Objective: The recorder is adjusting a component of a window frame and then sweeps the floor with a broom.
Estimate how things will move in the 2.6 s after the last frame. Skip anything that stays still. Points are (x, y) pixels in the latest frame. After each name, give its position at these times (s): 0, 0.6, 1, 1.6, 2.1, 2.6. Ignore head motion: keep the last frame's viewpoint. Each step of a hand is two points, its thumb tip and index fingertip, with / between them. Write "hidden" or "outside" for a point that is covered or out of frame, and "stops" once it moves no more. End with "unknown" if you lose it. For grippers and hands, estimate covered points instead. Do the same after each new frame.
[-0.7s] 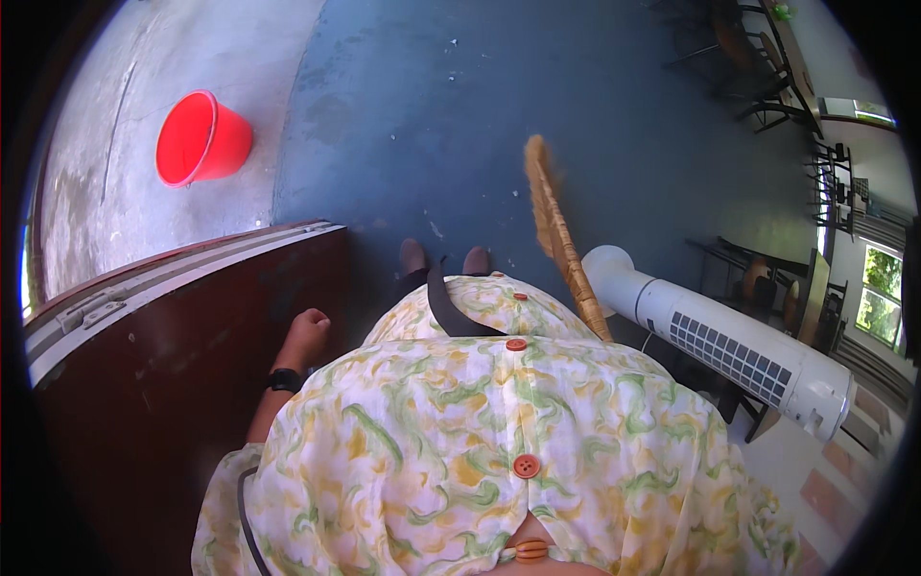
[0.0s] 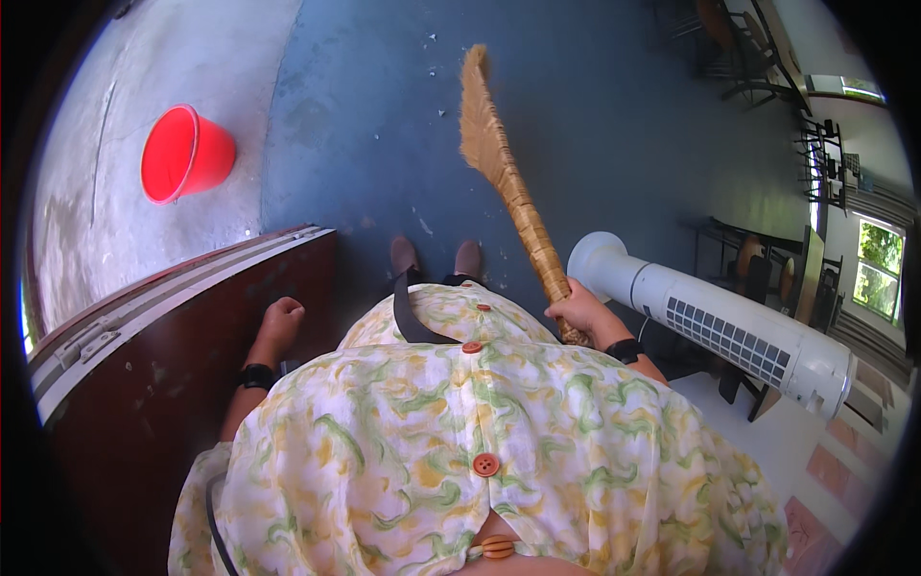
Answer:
straw broom with wrapped handle: (511, 187) (472, 138) (459, 153) (489, 71) (502, 55) (520, 32)
left hand: (301, 305)/(301, 307) (313, 326)/(314, 329) (381, 271)/(378, 272) (398, 255)/(394, 258) (351, 222)/(349, 226) (327, 189)/(328, 194)
right hand: (546, 310)/(554, 282) (560, 240)/(555, 218) (568, 157)/(572, 148) (605, 103)/(605, 93) (615, 86)/(622, 76) (615, 112)/(619, 111)

